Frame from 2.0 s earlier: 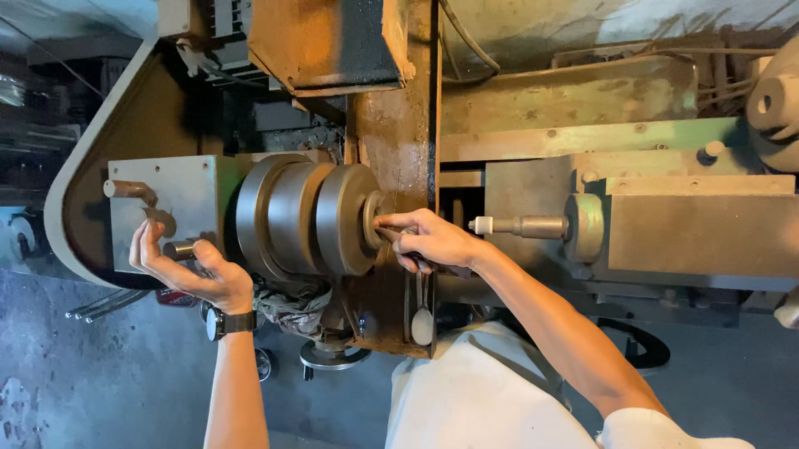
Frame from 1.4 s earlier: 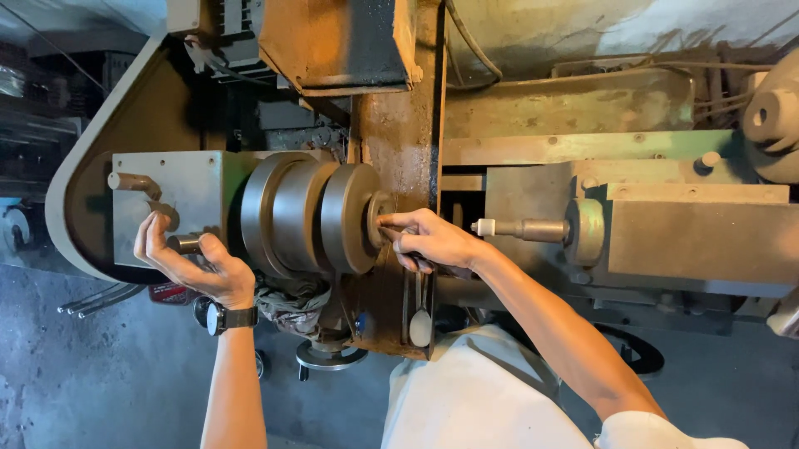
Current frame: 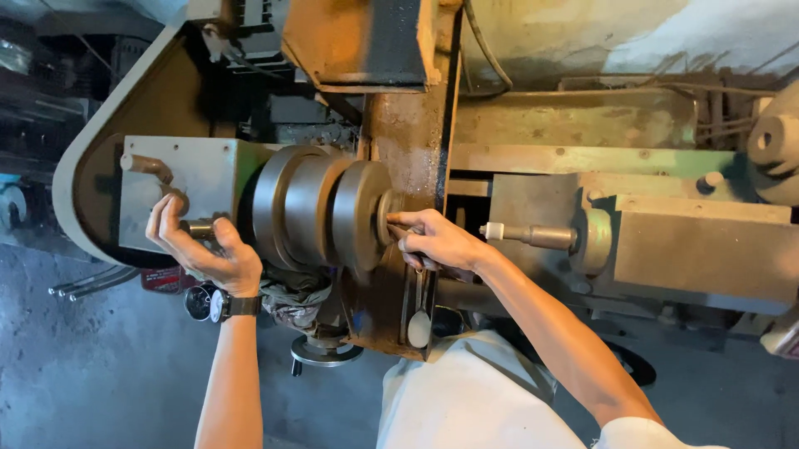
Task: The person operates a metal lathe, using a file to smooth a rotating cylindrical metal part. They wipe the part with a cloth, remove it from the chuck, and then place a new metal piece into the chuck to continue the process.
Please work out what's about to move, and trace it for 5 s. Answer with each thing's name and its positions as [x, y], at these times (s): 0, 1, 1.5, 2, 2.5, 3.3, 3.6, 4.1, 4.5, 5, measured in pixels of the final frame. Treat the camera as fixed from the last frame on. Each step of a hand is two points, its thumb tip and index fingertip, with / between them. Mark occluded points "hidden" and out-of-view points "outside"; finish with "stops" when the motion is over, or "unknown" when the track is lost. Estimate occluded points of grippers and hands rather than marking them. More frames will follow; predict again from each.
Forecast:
slim metal file: [424, 247] [451, 246] [457, 242] [453, 255] [450, 265] stops
left hand: [218, 217]/[176, 198] [243, 225]/[186, 217] [240, 234]/[184, 227] [237, 234]/[180, 227] [236, 231]/[180, 224] [234, 226]/[183, 217] [236, 226]/[188, 216] stops
right hand: [407, 245]/[379, 218] [431, 242]/[415, 221] [438, 239]/[422, 217] [428, 244]/[418, 228] [416, 251]/[399, 223] [415, 254]/[402, 231] stops

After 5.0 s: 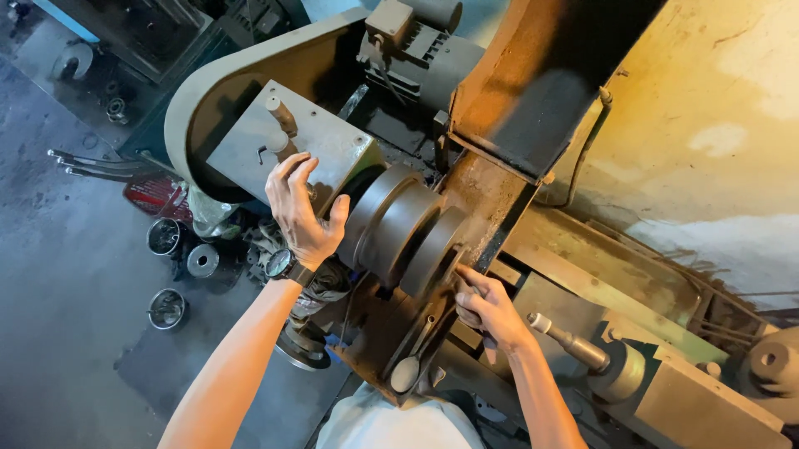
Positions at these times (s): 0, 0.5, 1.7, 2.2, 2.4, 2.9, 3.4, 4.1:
slim metal file: [478, 318] [484, 317] outside hidden hidden hidden hidden hidden
dirty grey cloth: [263, 249] [263, 249] [263, 249] [263, 249] [263, 249] [263, 249] [197, 301] [175, 363]
left hand: [346, 192]/[313, 161] [350, 194]/[318, 162] outside/[509, 433] outside/[510, 429] [476, 438]/[487, 417] [298, 276]/[270, 264] [148, 324]/[152, 317] outside
right hand: [460, 299]/[446, 267] [464, 297]/[451, 265] outside outside [668, 443]/[682, 441] [405, 423]/[395, 421] [368, 399]/[360, 401] [322, 389]/[324, 356]

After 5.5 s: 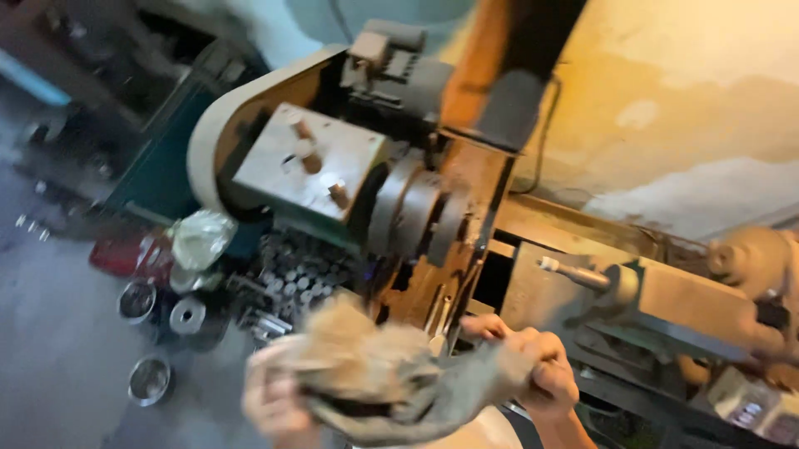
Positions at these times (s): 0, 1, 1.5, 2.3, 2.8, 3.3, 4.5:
dirty grey cloth: [393, 374] [497, 296] [486, 301] [530, 328] [533, 361] [521, 301] [502, 296]
round steel lathe chuck: [418, 212] [416, 222] [441, 212] stops
left hand: [297, 376]/[301, 350] [417, 170]/[390, 169] [387, 315]/[382, 297] [519, 342]/[497, 286] [492, 338]/[494, 331] [503, 323]/[501, 302] [400, 318]/[396, 304]
right hand: [530, 380]/[502, 366] [476, 270]/[491, 223] [470, 264]/[471, 236] [538, 296]/[522, 266] [574, 338]/[548, 318] [521, 315]/[527, 276] [488, 258]/[477, 233]

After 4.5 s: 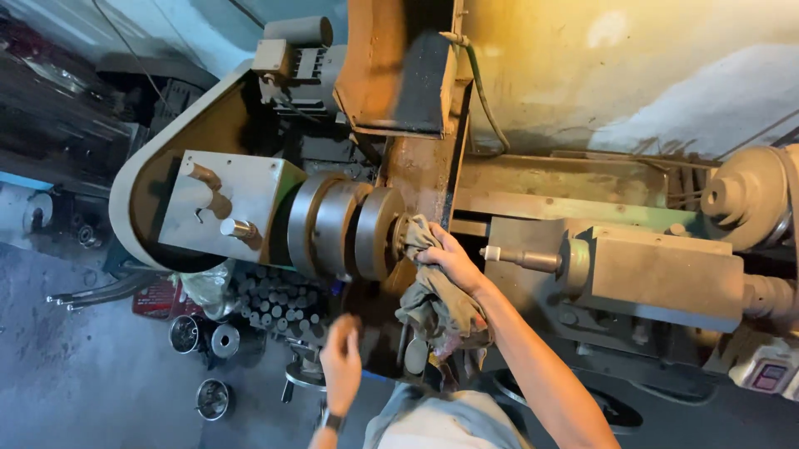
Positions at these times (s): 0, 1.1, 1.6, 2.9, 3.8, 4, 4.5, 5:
dirty grey cloth: [437, 297] [284, 342] [264, 338] [274, 290] [264, 311] stops
shiny steel cylindrical pin: [236, 228] [276, 207] [288, 271] [370, 324] [406, 321] [404, 312] [422, 312] [421, 251]
small needle bearing ring: [250, 233] [250, 233] [250, 233] [250, 233] [314, 287] [357, 314] [410, 311] [410, 247]
left hand: [349, 329]/[345, 315] [249, 382]/[251, 362] [264, 343]/[255, 321] [284, 298]/[250, 279] [311, 305]/[309, 272] [353, 333]/[355, 301] [391, 324]/[385, 289] [317, 214]/[316, 190]
right hand: [421, 256]/[411, 229] [218, 240]/[228, 206] [229, 283]/[236, 278] [353, 338]/[355, 321] [394, 340]/[398, 310] [396, 333]/[399, 304] [421, 324]/[418, 302] [420, 260]/[424, 246]

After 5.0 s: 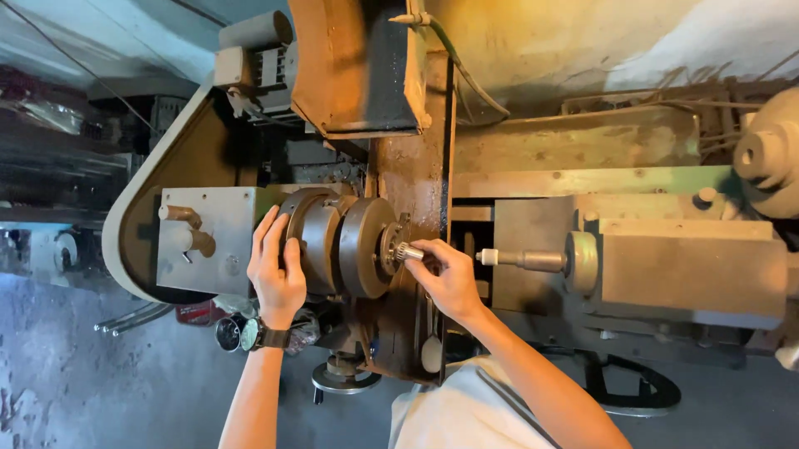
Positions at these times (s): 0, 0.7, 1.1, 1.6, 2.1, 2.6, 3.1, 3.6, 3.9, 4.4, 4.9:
bent metal rod tool: hidden hidden hidden hidden hidden hidden hidden [437, 293] [437, 293] [439, 301] [423, 339]
left hand: [289, 241]/[283, 217] [295, 236]/[289, 214] [296, 238]/[290, 217] [297, 239]/[290, 214] [293, 236]/[285, 211] [292, 234]/[283, 210] [287, 245]/[271, 219] [295, 247]/[271, 223] [298, 249]/[273, 221] [299, 253]/[274, 225] [318, 283]/[278, 259]
right hand: [409, 264]/[412, 248] [406, 257]/[410, 235] [403, 258]/[407, 234] [419, 175]/[381, 184] [408, 180]/[369, 194] [405, 183]/[370, 193] [441, 263]/[436, 257] [438, 356]/[443, 337] [437, 351]/[450, 336] [437, 345]/[452, 337] [433, 347]/[429, 355]

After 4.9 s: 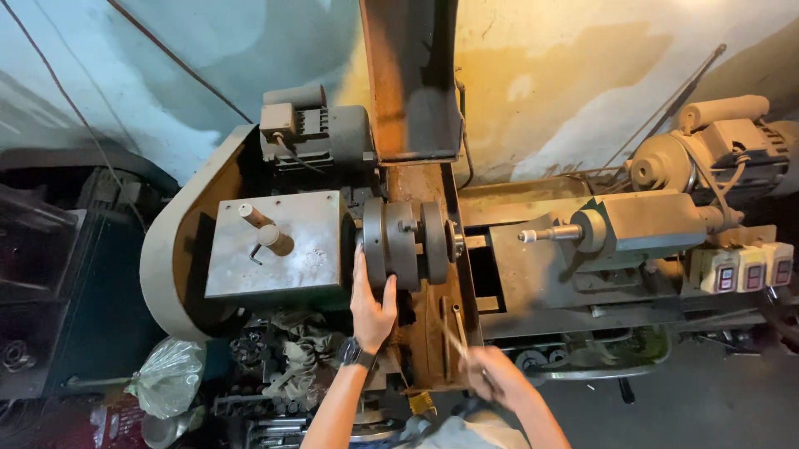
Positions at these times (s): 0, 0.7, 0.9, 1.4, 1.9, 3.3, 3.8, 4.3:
round steel lathe chuck: [403, 243] [393, 238] [391, 237] [392, 239] [391, 236] [405, 260] stops
bent metal rod tool: [462, 352] [430, 326] [443, 323] [431, 328] [457, 371] hidden hidden hidden
left hand: [391, 278]/[360, 252] [460, 236]/[459, 230] [458, 239]/[454, 235] [460, 235]/[453, 239] [469, 231]/[462, 232] [308, 363]/[297, 362] unknown
right hand: [470, 360]/[466, 372] [431, 338]/[419, 335] [442, 338]/[429, 334] [427, 336]/[415, 331] [476, 388]/[458, 392] [337, 351]/[341, 347] [654, 336]/[668, 327] [675, 297]/[722, 279]

